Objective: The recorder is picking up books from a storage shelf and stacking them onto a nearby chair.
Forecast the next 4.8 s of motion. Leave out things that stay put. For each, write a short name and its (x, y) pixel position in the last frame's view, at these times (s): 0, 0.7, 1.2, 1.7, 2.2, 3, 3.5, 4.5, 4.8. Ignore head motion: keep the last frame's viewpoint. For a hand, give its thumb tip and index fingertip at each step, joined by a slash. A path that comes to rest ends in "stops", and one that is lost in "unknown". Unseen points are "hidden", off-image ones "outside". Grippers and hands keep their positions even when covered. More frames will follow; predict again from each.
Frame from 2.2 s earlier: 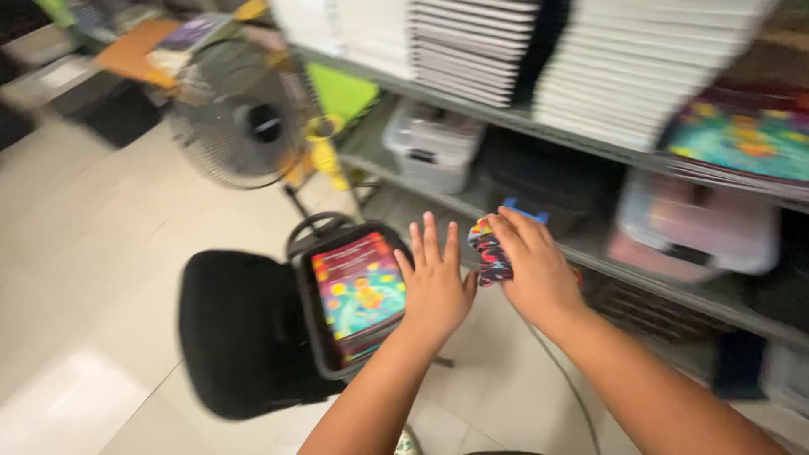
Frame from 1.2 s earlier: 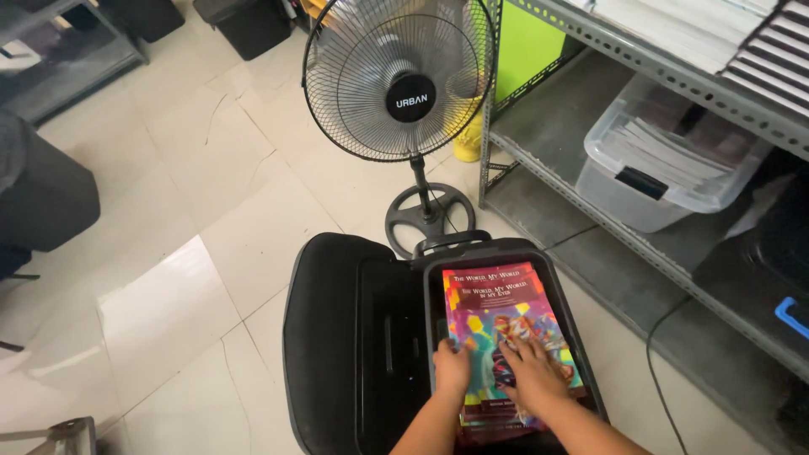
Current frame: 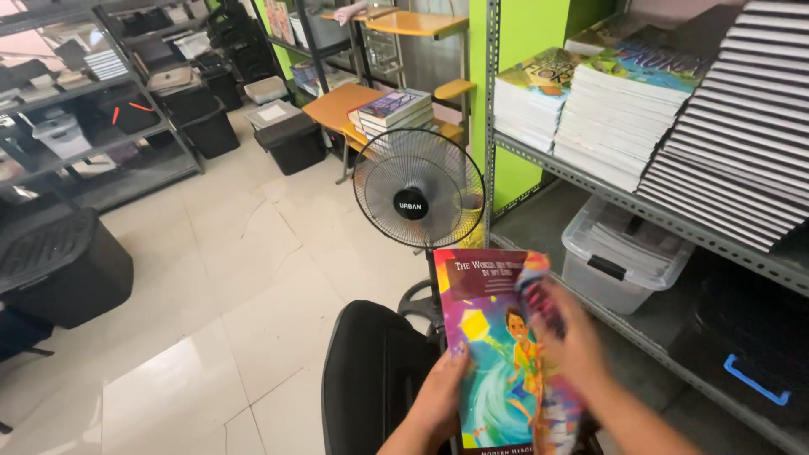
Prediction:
multicolored patterned cloth: (544, 316) (575, 320) (599, 322) (575, 296) (575, 392) (692, 394) outside hidden hidden
'The World, My World' picture book: (493, 351) (499, 314) (492, 315) (502, 340) (539, 285) (565, 353) outside hidden outside
left hand: (466, 348)/(488, 342) (495, 366)/(484, 317) (466, 354)/(467, 330) (490, 386)/(494, 357) (536, 394)/(534, 340) (482, 362)/(468, 330) (699, 441)/(672, 385) outside outside
right hand: (534, 318)/(545, 285) (561, 349)/(572, 308) (586, 343)/(603, 312) (559, 306)/(571, 269) (533, 388)/(540, 352) (648, 395)/(624, 375) outside unknown

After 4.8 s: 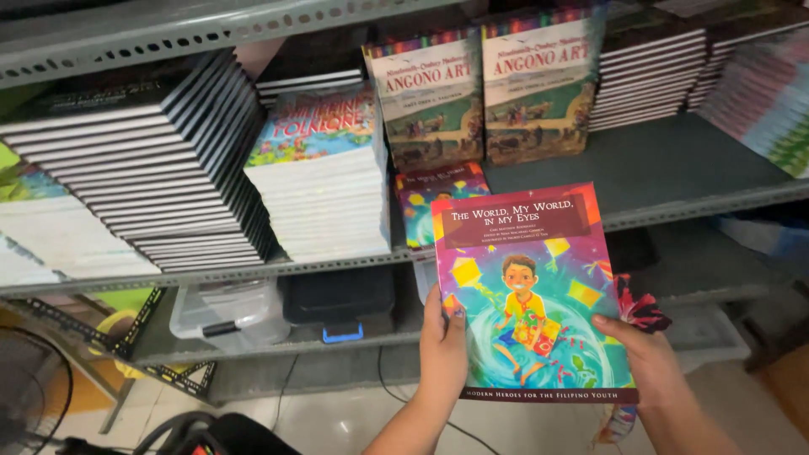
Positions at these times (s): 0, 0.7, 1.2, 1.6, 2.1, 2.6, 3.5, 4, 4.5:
multicolored patterned cloth: (638, 313) (554, 239) (527, 203) (535, 179) (495, 194) (491, 193) (494, 171) (469, 183) (470, 222)
'The World, My World' picture book: (531, 294) (496, 257) (478, 228) (459, 213) (452, 216) (450, 215) (454, 215) (450, 204) (456, 201)
left hand: (459, 310)/(450, 283) (449, 268)/(431, 240) (468, 260)/(448, 221) (464, 237)/(439, 206) (454, 226)/(424, 204) (453, 231)/(427, 206) (457, 224)/(425, 198) (450, 228)/(419, 189) (455, 259)/(425, 206)
right hand: (597, 319)/(590, 295) (528, 249)/(526, 240) (508, 208)/(505, 210) (527, 187)/(531, 179) (494, 220)/(491, 190) (490, 218)/(489, 190) (497, 187)/(494, 161) (485, 210)/(471, 168) (478, 247)/(467, 199)

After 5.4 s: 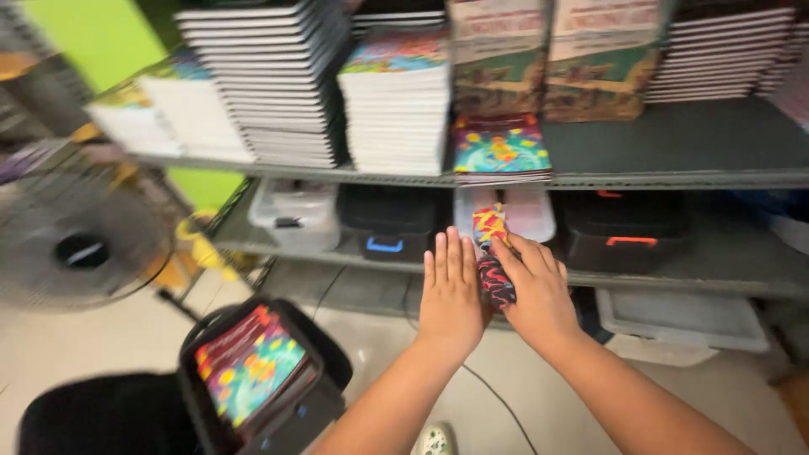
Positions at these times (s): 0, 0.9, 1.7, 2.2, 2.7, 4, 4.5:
multicolored patterned cloth: (492, 257) (159, 349) (194, 374) (264, 359) (273, 363) (87, 368) (144, 297)
'The World, My World' picture book: (250, 364) (250, 364) (285, 376) (313, 376) (313, 380) (235, 268) (219, 296)
left hand: (493, 301)/(460, 238) (200, 379)/(126, 340) (126, 370)/(171, 357) (222, 391)/(234, 390) (232, 375)/(234, 372) (115, 342)/(121, 316) outside
right hand: (504, 298)/(494, 239) (195, 365)/(148, 328) (186, 376)/(200, 348) (263, 355)/(270, 346) (275, 356)/(282, 344) (75, 378)/(82, 332) (112, 312)/(128, 290)

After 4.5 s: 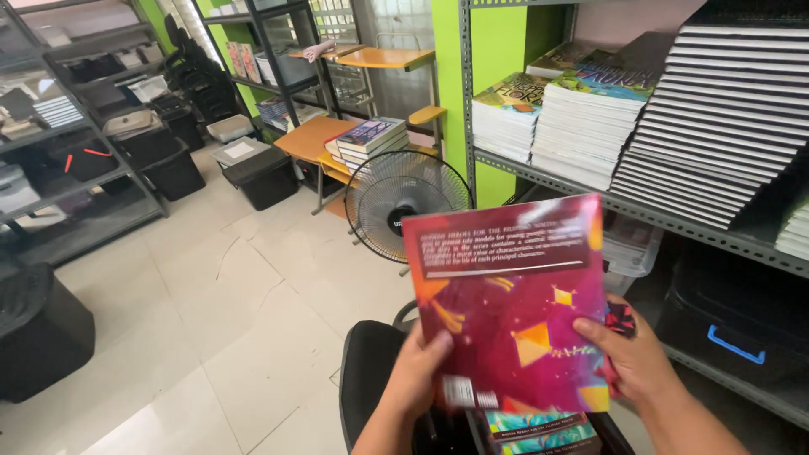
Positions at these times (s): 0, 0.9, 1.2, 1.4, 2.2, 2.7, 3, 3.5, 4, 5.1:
multicolored patterned cloth: (618, 322) (570, 295) (549, 364) (648, 383) outside outside outside outside outside outside
'The World, My World' picture book: (512, 307) (497, 315) (520, 294) (583, 302) outside outside outside outside outside outside
left hand: (441, 331)/(433, 298) (493, 371)/(501, 351) (505, 366)/(540, 330) (578, 381)/(582, 335) outside outside outside outside outside outside
right hand: (586, 324)/(581, 302) (566, 317)/(578, 286) (527, 389)/(554, 329) (613, 369)/(623, 342) outside outside outside outside outside outside

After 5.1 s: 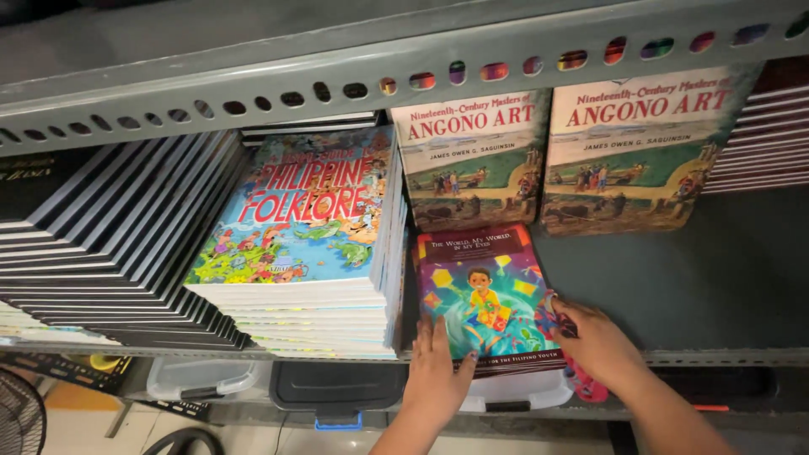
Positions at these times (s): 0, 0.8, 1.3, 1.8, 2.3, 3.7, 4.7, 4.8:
multicolored patterned cloth: (564, 339) (532, 343) outside outside outside outside outside outside
'The World, My World' picture book: (485, 296) (483, 305) (504, 327) stops
left hand: (470, 357)/(435, 318) (468, 404)/(426, 342) outside/(425, 444) outside outside outside outside outside
right hand: (552, 335)/(555, 302) (547, 390)/(545, 321) outside outside outside outside outside outside

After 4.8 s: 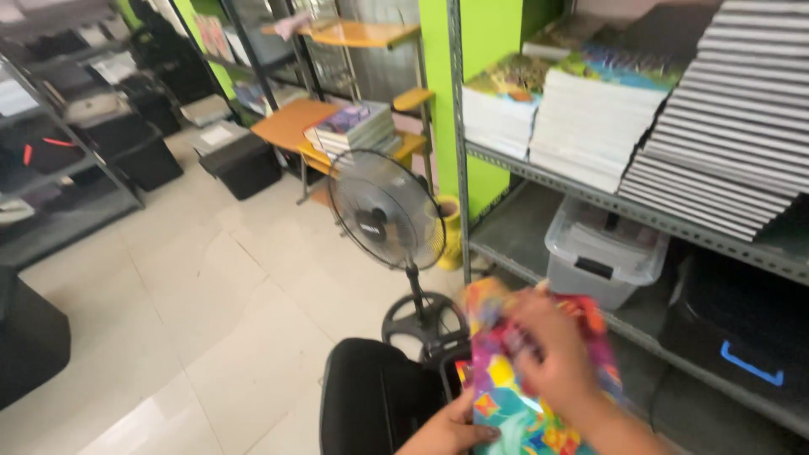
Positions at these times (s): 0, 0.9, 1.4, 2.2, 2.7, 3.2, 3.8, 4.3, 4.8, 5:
multicolored patterned cloth: (506, 322) (625, 336) (469, 337) (555, 376) outside outside hidden outside outside outside
'The World, My World' picture book: (544, 385) (505, 307) (553, 359) (478, 292) (595, 392) outside outside outside outside outside
left hand: (496, 438)/(500, 381) (441, 368)/(435, 319) (478, 407)/(479, 356) (495, 413)/(499, 360) (509, 398)/(488, 346) outside outside outside outside outside
right hand: (518, 344)/(517, 312) (591, 342)/(590, 306) (479, 398)/(455, 368) (530, 377)/(540, 334) outside/(716, 388) outside unknown

